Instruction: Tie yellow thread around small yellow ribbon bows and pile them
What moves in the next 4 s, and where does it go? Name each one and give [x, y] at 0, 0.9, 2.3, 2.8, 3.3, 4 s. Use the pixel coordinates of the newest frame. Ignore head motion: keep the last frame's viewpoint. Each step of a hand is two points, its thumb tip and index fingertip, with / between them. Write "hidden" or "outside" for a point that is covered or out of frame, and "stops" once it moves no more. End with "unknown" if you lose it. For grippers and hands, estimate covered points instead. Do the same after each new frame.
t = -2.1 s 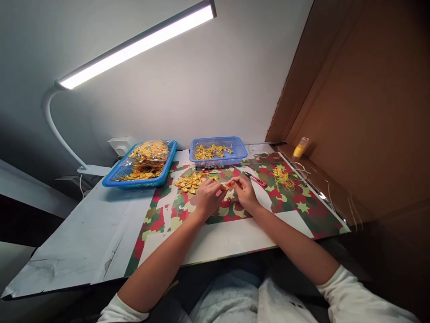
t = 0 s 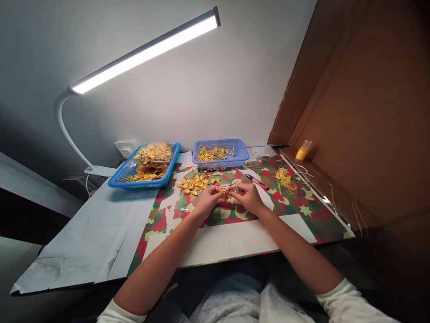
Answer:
small yellow ribbon bow: [226, 192] [222, 190] [227, 213] [233, 205] stops
strand of yellow thread: [227, 188] [259, 181] [228, 172] stops
left hand: [229, 193]/[223, 194] [227, 196]/[225, 192] [226, 222]/[229, 222] [235, 216]/[236, 203] [285, 217]/[295, 200] [336, 283]/[356, 268]
right hand: [228, 192]/[226, 191] [279, 167]/[284, 167] [223, 137]/[221, 139] unknown

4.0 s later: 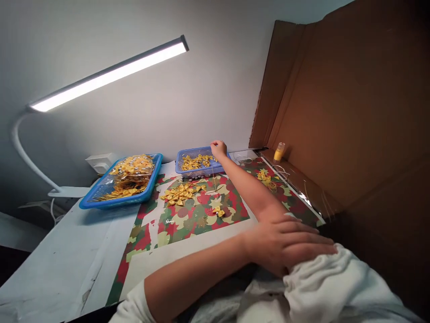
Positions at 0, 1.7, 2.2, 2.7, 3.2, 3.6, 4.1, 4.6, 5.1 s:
left hand: [307, 269]/[322, 253] [175, 151]/[177, 152] [197, 183]/[198, 184] [191, 198]/[193, 198] [191, 184]/[191, 190] [203, 191]/[208, 197] [204, 196]/[210, 196] [201, 193]/[206, 189] [206, 192]/[202, 196]

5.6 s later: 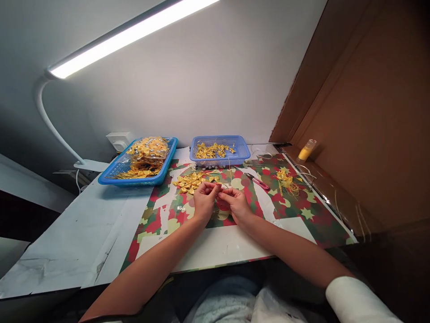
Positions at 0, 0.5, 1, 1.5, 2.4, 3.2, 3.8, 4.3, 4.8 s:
left hand: [222, 184]/[216, 188] [224, 193]/[225, 187] [225, 194]/[226, 192] [224, 193]/[224, 191] [223, 192]/[224, 193] [226, 193]/[225, 194] [233, 213]/[233, 209] [235, 209]/[234, 205] [229, 197]/[223, 196]
right hand: [218, 192]/[223, 193] [225, 192]/[229, 192] [225, 192]/[228, 191] [225, 192]/[229, 192] [227, 194]/[225, 191] [229, 193]/[226, 196] [232, 190]/[231, 194] [234, 187]/[233, 191] [235, 186]/[235, 189]

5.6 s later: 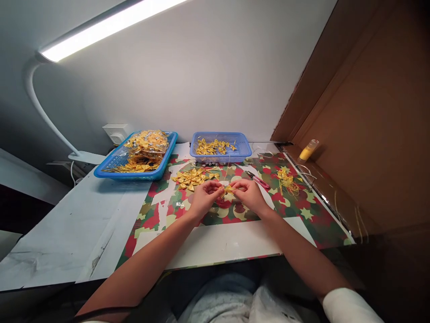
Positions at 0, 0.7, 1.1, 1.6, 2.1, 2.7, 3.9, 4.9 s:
small yellow ribbon bow: [228, 191] [226, 190] [227, 191] [225, 190] [225, 193] [219, 186] [226, 194] [223, 216]
strand of yellow thread: [227, 174] [226, 174] [227, 174] [226, 174] [227, 174] [234, 185] [265, 165] [207, 207]
left hand: [228, 189]/[222, 187] [230, 195]/[226, 194] [229, 193]/[227, 195] [227, 191]/[221, 199] [229, 194]/[222, 202] [222, 186]/[218, 193] [224, 195]/[219, 197] [219, 212]/[215, 210]
right hand: [230, 190]/[232, 193] [230, 192]/[230, 194] [230, 190]/[229, 195] [226, 191]/[224, 192] [226, 190]/[227, 194] [264, 183]/[263, 191] [300, 120]/[303, 131] [251, 178]/[256, 184]

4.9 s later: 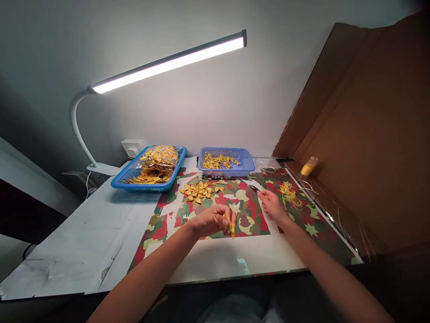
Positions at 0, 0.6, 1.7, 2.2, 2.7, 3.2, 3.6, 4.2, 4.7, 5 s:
small yellow ribbon bow: [232, 228] [219, 196] [225, 197] [225, 198] stops
left hand: [228, 223]/[224, 222] [219, 194]/[214, 197] [222, 198]/[218, 199] [224, 198]/[219, 200] [224, 198]/[218, 200] [224, 198]/[219, 201] stops
right hand: [256, 192]/[261, 198] [242, 182]/[243, 190] [232, 204]/[229, 207] [232, 204]/[230, 207] [233, 204]/[230, 207] [233, 204]/[231, 209] [234, 205]/[230, 208] stops

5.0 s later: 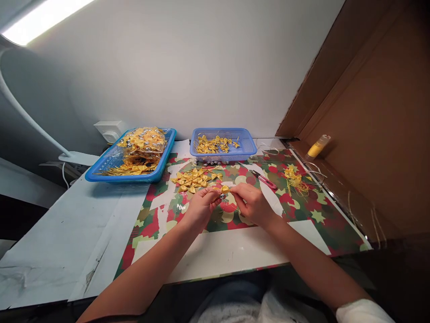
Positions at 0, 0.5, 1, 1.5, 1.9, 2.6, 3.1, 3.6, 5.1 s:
left hand: [222, 192]/[218, 192] [223, 192]/[220, 193] [223, 191]/[219, 192] [223, 192]/[219, 193] [224, 193]/[220, 193] [224, 190]/[221, 191] [224, 190]/[219, 192] [223, 191]/[219, 193] [227, 195]/[225, 200]

